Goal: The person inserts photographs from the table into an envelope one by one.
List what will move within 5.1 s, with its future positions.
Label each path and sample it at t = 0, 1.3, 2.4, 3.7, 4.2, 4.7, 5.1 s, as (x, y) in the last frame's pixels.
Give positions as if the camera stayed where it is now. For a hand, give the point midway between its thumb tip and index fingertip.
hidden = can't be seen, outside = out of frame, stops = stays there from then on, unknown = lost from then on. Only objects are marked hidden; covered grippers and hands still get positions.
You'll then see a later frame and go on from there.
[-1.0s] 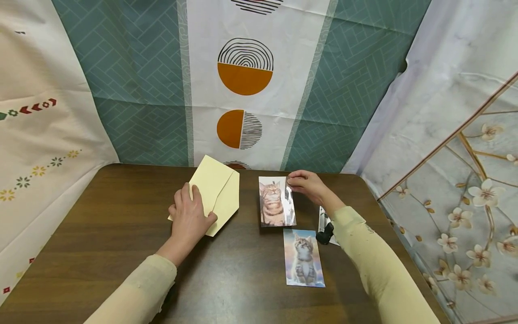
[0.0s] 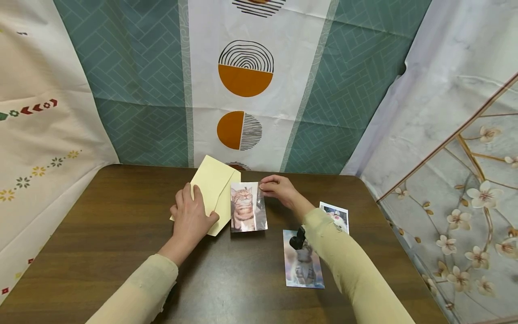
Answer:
orange cat photo: (248, 207) (233, 198) (229, 197) (228, 199) (226, 196) stops
right hand: (259, 185) (243, 178) (234, 177) (233, 180) (244, 182) (282, 193) (296, 208)

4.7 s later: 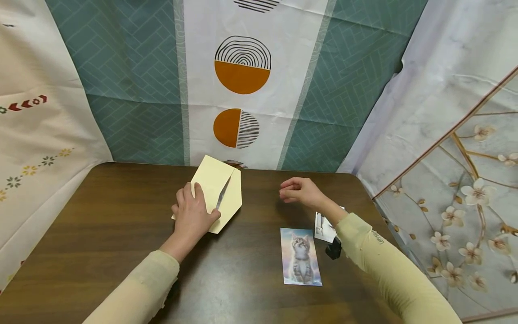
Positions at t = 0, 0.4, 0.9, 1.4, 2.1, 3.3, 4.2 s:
gray kitten photo: (300, 257) (300, 257) (300, 257) (302, 257) (301, 259) (303, 259) (293, 243)
right hand: (279, 191) (293, 206) (302, 222) (305, 230) (305, 236) (306, 236) (305, 218)

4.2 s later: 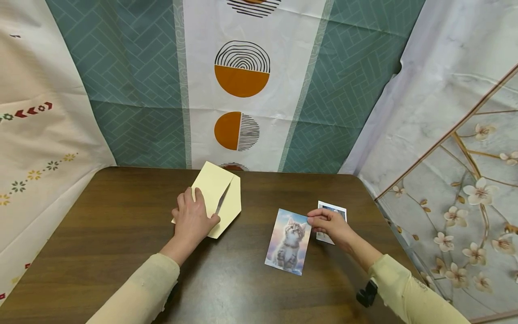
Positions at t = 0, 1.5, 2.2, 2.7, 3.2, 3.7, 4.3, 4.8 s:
gray kitten photo: (289, 241) (247, 218) (241, 220) (239, 211) (241, 203) (236, 203) stops
left hand: (203, 203) (205, 203) (205, 201) (209, 202) stops
right hand: (306, 219) (263, 193) (253, 194) (252, 189) (254, 181) (243, 181) (247, 181) (243, 188)

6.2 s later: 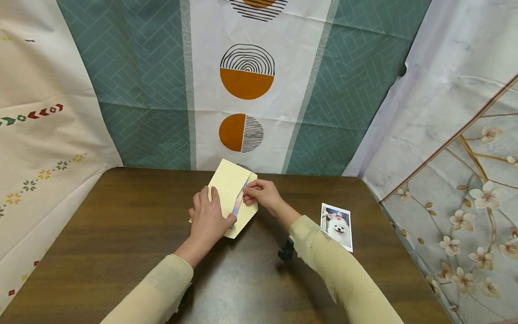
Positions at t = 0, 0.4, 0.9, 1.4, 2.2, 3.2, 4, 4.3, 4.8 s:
right hand: (241, 191) (241, 190) (241, 190) (241, 191) (281, 188) (329, 194) (343, 203) (341, 209) (346, 204)

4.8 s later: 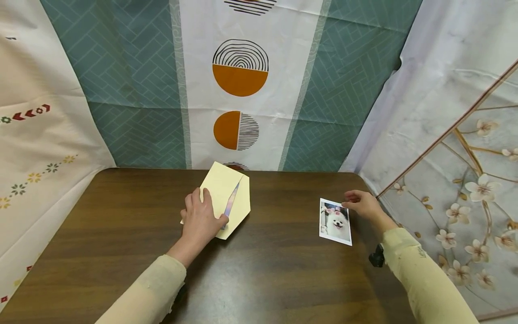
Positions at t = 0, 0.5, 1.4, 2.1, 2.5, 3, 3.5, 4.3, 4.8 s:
white dog photo: (335, 221) (335, 222) (334, 222) (332, 221) (330, 222) (322, 222) (310, 215) (288, 210) (270, 211)
right hand: (342, 201) (342, 205) (342, 209) (342, 210) (342, 210) (334, 207) (325, 201) (303, 194) (284, 193)

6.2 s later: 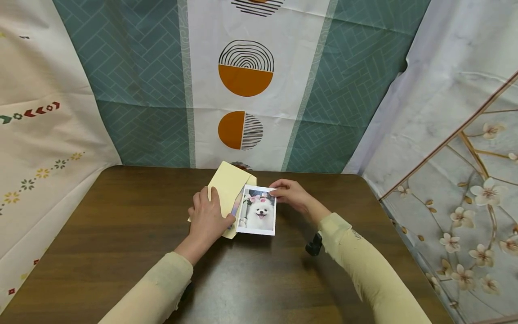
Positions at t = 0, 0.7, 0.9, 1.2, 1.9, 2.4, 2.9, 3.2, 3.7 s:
white dog photo: (257, 211) (253, 208) (252, 207) (249, 207) (247, 206) (247, 206) (245, 204) stops
right hand: (267, 193) (263, 190) (261, 189) (258, 188) (254, 186) (255, 187) (251, 186) (251, 187) (247, 190)

